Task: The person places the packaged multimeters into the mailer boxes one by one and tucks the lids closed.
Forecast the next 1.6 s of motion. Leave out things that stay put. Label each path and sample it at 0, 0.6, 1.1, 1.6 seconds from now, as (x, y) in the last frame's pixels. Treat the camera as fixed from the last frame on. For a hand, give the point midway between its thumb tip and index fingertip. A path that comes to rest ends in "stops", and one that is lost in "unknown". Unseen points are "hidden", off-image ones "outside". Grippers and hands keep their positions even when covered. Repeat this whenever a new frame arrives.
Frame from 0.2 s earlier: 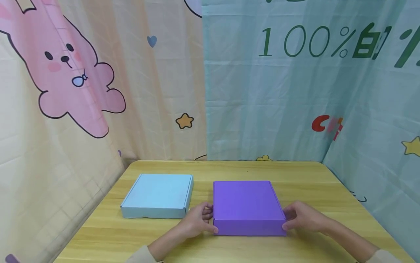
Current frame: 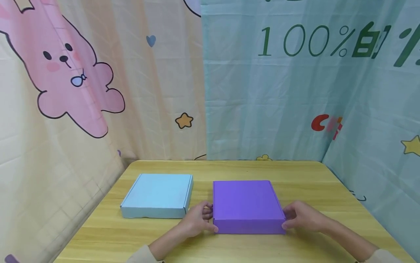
right hand: (280, 225) (279, 226) (279, 222) (281, 214)

